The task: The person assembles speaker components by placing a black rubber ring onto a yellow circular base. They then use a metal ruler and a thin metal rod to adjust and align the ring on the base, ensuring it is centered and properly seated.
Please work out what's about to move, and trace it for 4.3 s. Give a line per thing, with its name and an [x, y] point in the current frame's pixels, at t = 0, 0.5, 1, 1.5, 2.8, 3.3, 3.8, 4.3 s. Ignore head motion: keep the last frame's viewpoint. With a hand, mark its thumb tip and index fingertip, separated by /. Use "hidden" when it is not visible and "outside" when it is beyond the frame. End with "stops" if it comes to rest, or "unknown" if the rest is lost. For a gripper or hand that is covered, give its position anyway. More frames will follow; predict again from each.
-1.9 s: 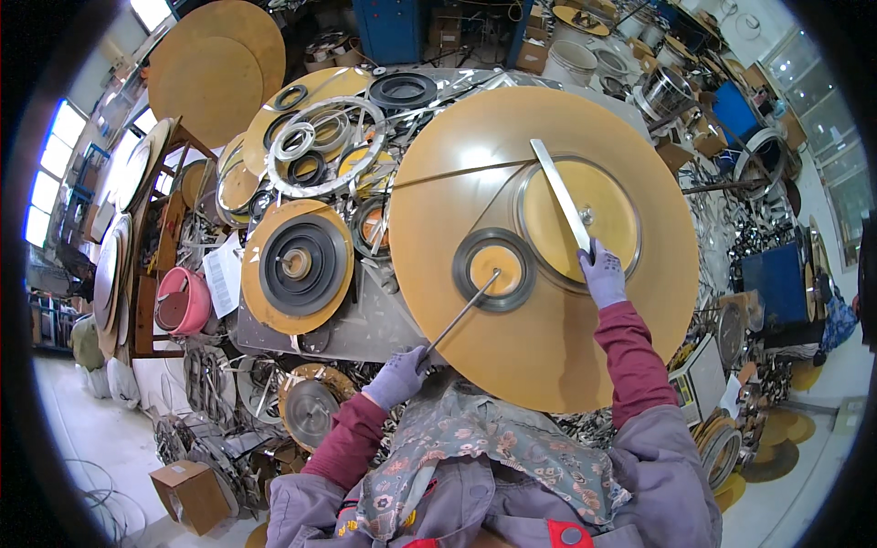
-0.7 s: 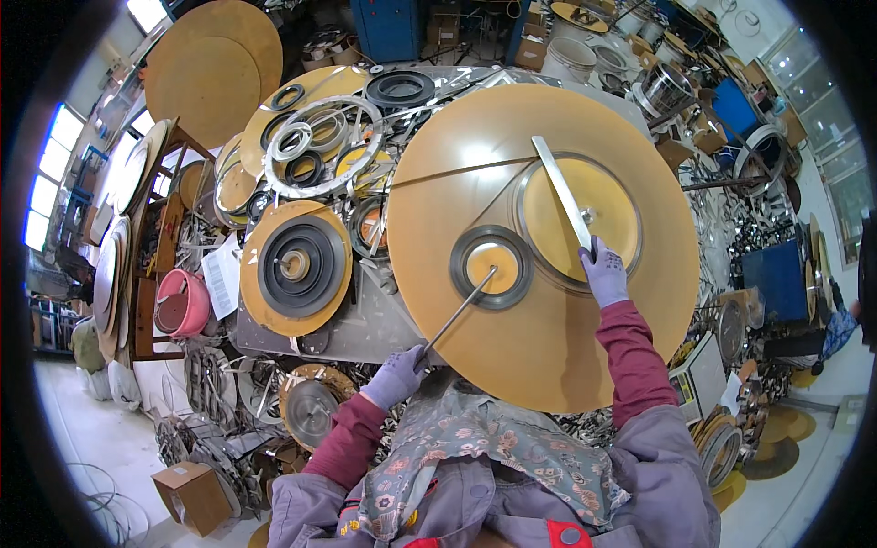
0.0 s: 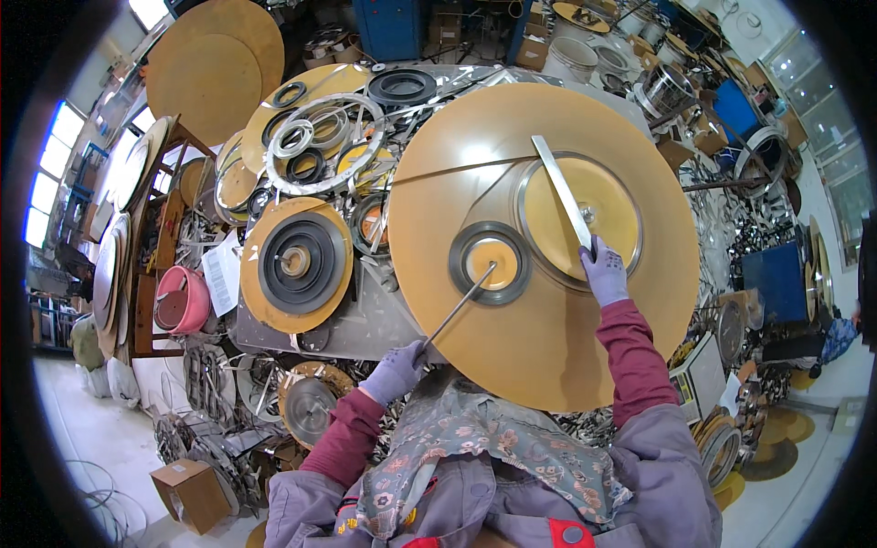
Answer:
flat metal ruler: [563, 193] [562, 193] [562, 193] [567, 194] [504, 306] [500, 309] [606, 357] [645, 251]
thin metal rod: [458, 306] [460, 311] [456, 304] [463, 313] [439, 319] [434, 324] [420, 329] [428, 325]
small dark ring with yellow hub: [491, 263] [493, 269] [488, 262] [496, 269] [471, 273] [463, 277] [449, 280] [454, 278]
left hand: [423, 358]/[422, 354] [424, 363]/[422, 359] [423, 360]/[421, 356] [425, 361]/[424, 357] [413, 377]/[410, 371] [409, 382]/[405, 378] [397, 388]/[394, 384] [403, 387]/[399, 377]
right hand: [582, 249]/[593, 243] [581, 250]/[594, 240] [582, 249]/[593, 241] [586, 250]/[599, 240] [547, 386]/[550, 359] [546, 385]/[546, 358] [601, 325]/[602, 305] [551, 219]/[549, 211]

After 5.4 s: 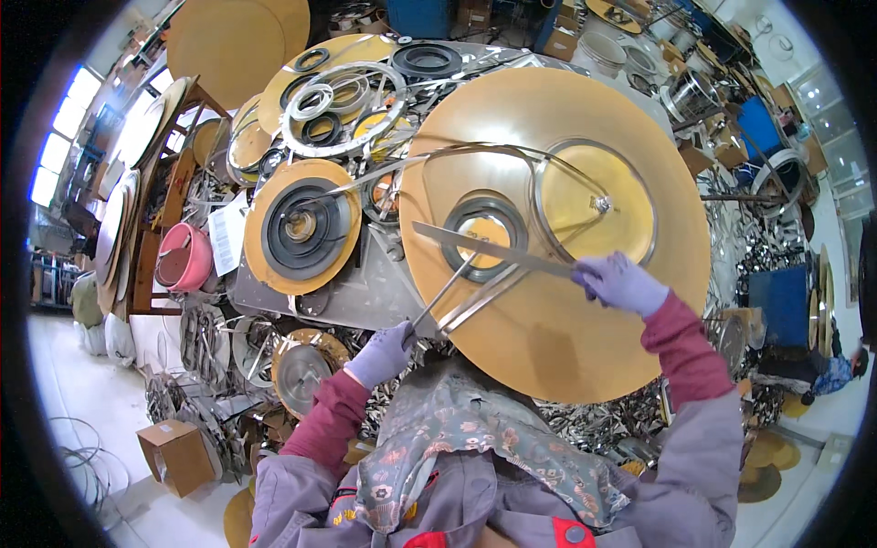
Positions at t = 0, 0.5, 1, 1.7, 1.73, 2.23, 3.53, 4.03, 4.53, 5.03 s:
flat metal ruler: [496, 251] [598, 217] [675, 193] hidden hidden hidden hidden [539, 166] [550, 225] [557, 278]
thin metal rod: [443, 290] [467, 288] [466, 302] [482, 323] [483, 321] [491, 300] [433, 277] [444, 315] [421, 294] [415, 275]
small dark ring with yellow hub: [484, 237] [502, 247] [499, 260] [503, 256] [504, 256] [507, 253] [472, 235] [486, 273] [460, 253] [457, 233]
long thin metal strip: [466, 147] [466, 147] [466, 147] [420, 203] [426, 204] [413, 99] [630, 282] [643, 299] stops
left hand: [414, 339]/[411, 336] [424, 342]/[421, 340] [422, 360]/[420, 352] [452, 371]/[453, 349] [452, 370]/[454, 348] [448, 357]/[450, 345] [394, 337]/[390, 335] [401, 369]/[397, 366] [379, 349]/[376, 344] [371, 325]/[371, 323]
right hand: [584, 271]/[584, 274] [757, 295]/[763, 293] [703, 225]/[703, 235] [290, 202]/[296, 186] [288, 191]/[296, 179] [358, 153]/[349, 133] [716, 389]/[718, 391] [617, 194]/[596, 175] [754, 362]/[758, 357] [598, 357]/[598, 331]

